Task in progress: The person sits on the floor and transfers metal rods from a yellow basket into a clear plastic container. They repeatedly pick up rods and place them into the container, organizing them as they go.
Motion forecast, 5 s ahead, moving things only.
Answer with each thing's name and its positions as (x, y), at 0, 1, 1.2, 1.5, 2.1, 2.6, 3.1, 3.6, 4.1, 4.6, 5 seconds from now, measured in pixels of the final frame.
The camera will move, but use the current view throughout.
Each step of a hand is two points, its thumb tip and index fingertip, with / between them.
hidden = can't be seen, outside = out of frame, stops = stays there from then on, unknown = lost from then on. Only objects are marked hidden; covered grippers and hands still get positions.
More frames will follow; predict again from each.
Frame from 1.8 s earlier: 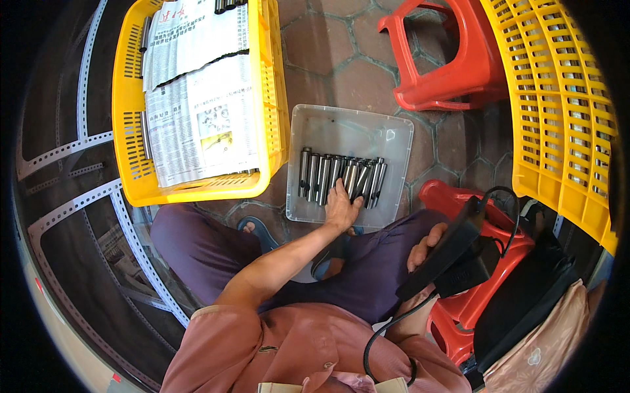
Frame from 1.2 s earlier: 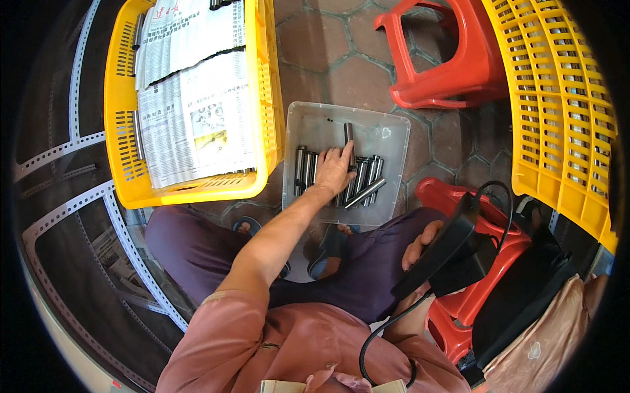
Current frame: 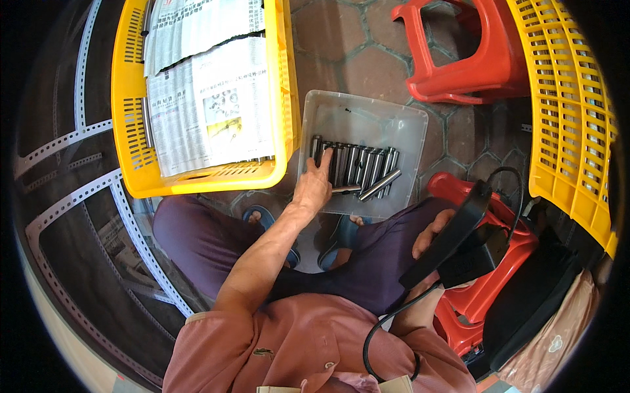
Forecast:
black power bank and box with cable: (456, 242) (458, 241) (459, 241) (458, 243) (459, 247) (456, 247) (453, 239) (445, 227) (444, 251) stops
bunch of steel rods: (340, 180) (348, 176) (345, 171) (340, 171) (353, 171) (352, 169) (354, 170) hidden hidden hidden hidden
left hand: (322, 184)/(327, 151) (357, 174)/(354, 148) (354, 162)/(350, 144) (339, 159)/(335, 144) (363, 187)/(367, 177) (364, 165)/(365, 157) (373, 168)/(367, 153) (377, 197)/(367, 181) outside outside outside
right hand: (465, 247)/(435, 227) (472, 241)/(444, 227) (470, 241)/(443, 227) (470, 242)/(443, 229) (467, 241)/(443, 227) (478, 250)/(450, 213) (479, 268)/(464, 202) (471, 257)/(462, 189) (461, 256)/(454, 197) (463, 260)/(458, 203) (463, 261)/(461, 202)

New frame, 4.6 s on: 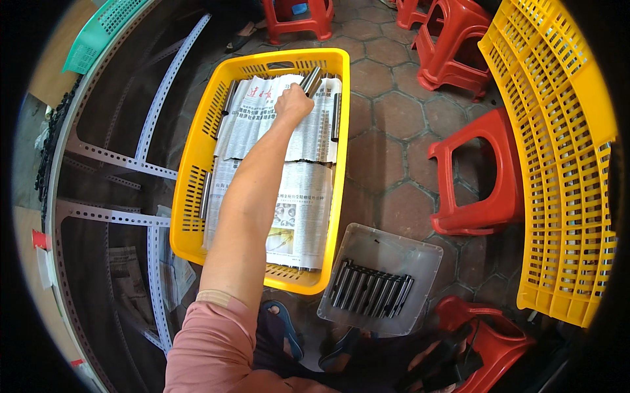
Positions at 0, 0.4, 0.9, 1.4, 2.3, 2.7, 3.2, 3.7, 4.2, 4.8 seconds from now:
black power bank and box with cable: (445, 360) (443, 356) (441, 354) (448, 354) (457, 361) (455, 360) (455, 360) (452, 360) (449, 338) (441, 354)
bunch of steel rods: (309, 84) (330, 102) (325, 112) (347, 135) (394, 293) (383, 293) (378, 295) (384, 296) hidden hidden
left hand: (308, 102)/(298, 95) (337, 110)/(333, 114) (337, 105)/(341, 114) (385, 110)/(378, 100) (399, 304)/(387, 296) (387, 306)/(378, 296) (377, 304)/(374, 291) (409, 294)/(407, 283) (378, 300)/(375, 290) (234, 106)/(223, 109)
right hand: (455, 362)/(457, 320) (455, 363)/(459, 319) (455, 363)/(461, 319) (458, 375)/(468, 327) (467, 356)/(449, 344) (465, 357)/(447, 344) (465, 349)/(445, 344) (468, 355)/(456, 336) (462, 348)/(458, 321) (443, 348)/(446, 319)

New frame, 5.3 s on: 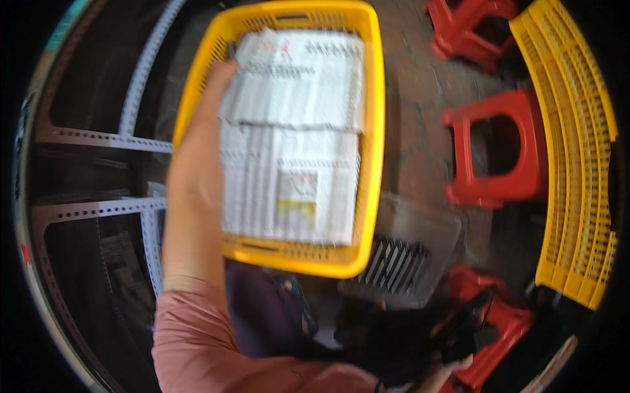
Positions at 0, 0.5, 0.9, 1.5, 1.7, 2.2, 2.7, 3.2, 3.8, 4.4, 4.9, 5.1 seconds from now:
black power bank and box with cable: (463, 332) (473, 325) (480, 318) (481, 321) (482, 319) (472, 307) (465, 306) (466, 300) (463, 294) (465, 274) (471, 266) (469, 270)
steel rod: (230, 54) (369, 271) (361, 254) (362, 253) hidden hidden hidden hidden hidden hidden hidden hidden
newspaper sheet with red masthead: (297, 81) (297, 81) (297, 81) (297, 81) (297, 81) (297, 81) (295, 78) (258, 181) (280, 179) (111, 271) (185, 294) (182, 281)
newspaper sheet with yellow picture: (287, 184) (287, 184) (287, 184) (287, 184) (287, 184) (287, 184) (287, 184) (287, 184) (307, 203) (136, 292) (198, 303) (184, 288)
left hand: (238, 64)/(231, 70) (375, 282)/(363, 264) (352, 280)/(349, 264) (390, 244)/(372, 235) (389, 253)/(369, 245) (395, 322)/(385, 311) (319, 104)/(302, 93) (278, 222)/(274, 194) (248, 174)/(243, 163) (133, 290)/(122, 280) (196, 296)/(185, 287) (226, 281)/(209, 271)
right hand: (465, 338)/(471, 302) (481, 347)/(488, 298) (491, 343)/(494, 290) (491, 337)/(494, 294) (493, 335)/(494, 292) (490, 328)/(489, 284) (480, 332)/(487, 287) (480, 326)/(483, 278) (482, 319)/(482, 270) (489, 295)/(484, 255) (492, 283)/(482, 256) (491, 288)/(483, 259)

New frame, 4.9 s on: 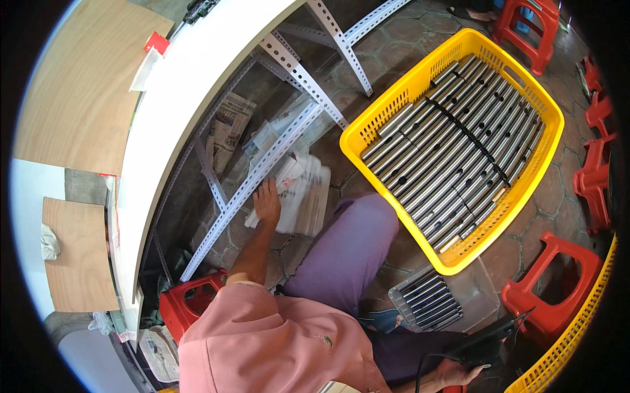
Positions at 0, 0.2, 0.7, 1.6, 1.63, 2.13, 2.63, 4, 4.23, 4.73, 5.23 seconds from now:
black power bank and box with cable: (482, 343) (481, 343) (480, 336) (464, 362) (465, 361) (469, 355) (462, 361) (467, 374) stops
newspaper sheet with red masthead: (293, 187) (304, 176) (304, 176) hidden hidden hidden hidden hidden hidden hidden hidden
newspaper sheet with yellow picture: (299, 201) (303, 181) (303, 181) hidden hidden hidden hidden hidden hidden hidden hidden
bunch of steel rods: (448, 92) (448, 92) (448, 92) (451, 95) (450, 93) (456, 100) (466, 100) (452, 280) (431, 288) (432, 293) (424, 287)
left hand: (276, 196)/(273, 182) (309, 206)/(303, 188) (383, 149)/(388, 136) (458, 109)/(439, 74) (458, 108)/(439, 74) (462, 116)/(449, 84) (455, 112)/(448, 83) (435, 300)/(439, 281) (419, 307)/(421, 284) (430, 303)/(452, 288) (428, 285)/(443, 280)
right hand: (484, 365)/(492, 343) (482, 367)/(493, 345) (477, 364)/(493, 336) (456, 386)/(482, 356) (457, 385)/(483, 354) (462, 378)/(487, 354) (453, 384)/(475, 355) outside/(483, 365) outside/(484, 370) outside/(483, 368) outside/(480, 361)

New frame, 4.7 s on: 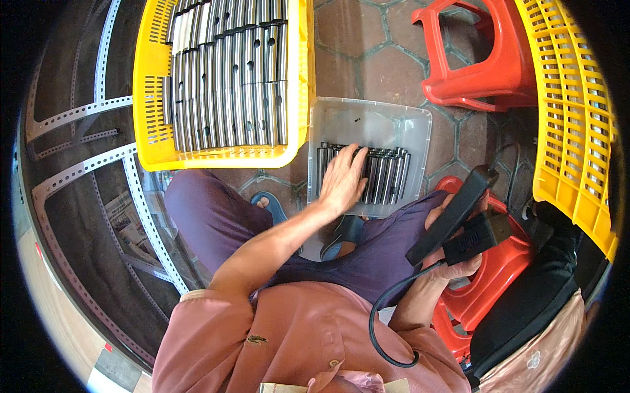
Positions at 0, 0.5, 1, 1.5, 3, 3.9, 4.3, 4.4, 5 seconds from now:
black power bank and box with cable: (462, 224) (456, 220) (452, 209) (445, 217) (459, 215) stops
bunch of steel rods: (348, 172) (343, 172) (327, 176) hidden hidden hidden hidden hidden hidden
bunch of steel rods: (227, 19) (227, 19) (227, 19) (232, 14) (330, 165) (322, 165) (337, 173) stops
left hand: (362, 180)/(363, 148) (346, 166)/(355, 148) (340, 117)/(339, 101) (237, 18)/(212, 14) (336, 184)/(328, 168) (326, 172)/(314, 169) (337, 193)/(323, 174) (346, 196)/(336, 164) (361, 200)/(370, 175)
right hand: (483, 266)/(476, 196) (478, 256)/(466, 191) (475, 241)/(467, 183) (463, 249)/(460, 193) (479, 249)/(470, 180) (483, 259)/(475, 182) (482, 256)/(472, 186) (481, 257)/(474, 184) (481, 242)/(467, 182)

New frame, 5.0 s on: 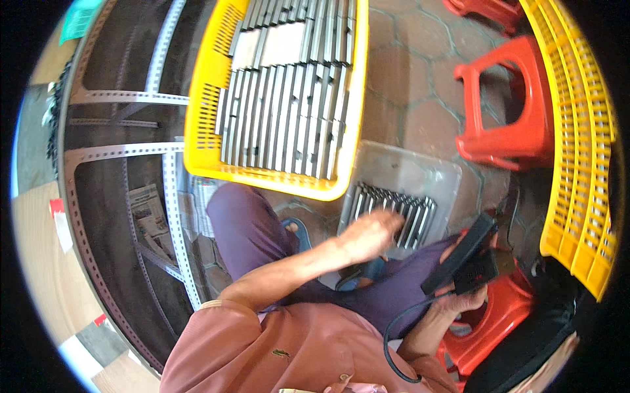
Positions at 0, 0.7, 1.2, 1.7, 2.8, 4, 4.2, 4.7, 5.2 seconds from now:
black power bank and box with cable: (469, 262) (460, 265) (462, 263) (459, 261) (472, 282) (465, 260) (464, 260) (458, 276) (449, 270)
bunch of steel rods: (327, 41) (328, 41) (342, 39) (344, 39) (420, 175) (414, 177) stops
steel rod: (235, 39) (235, 39) (235, 39) (235, 39) (235, 39) (235, 39) (235, 39) (245, 26) (239, 35)
left hand: (387, 240)/(399, 218) (340, 47)/(304, 30) (354, 47)/(323, 38) (358, 39)/(353, 44) (405, 184)/(413, 166) (329, 188)/(340, 172) (245, 58)/(238, 52) (244, 40)/(234, 37) (241, 45)/(239, 46)
right hand: (488, 287)/(484, 234) (472, 297)/(482, 239) (474, 293)/(482, 232) (471, 290)/(480, 232) (484, 315)/(490, 252) (482, 292)/(485, 235) (483, 288)/(487, 233) (465, 303)/(477, 255) (457, 298)/(472, 248)

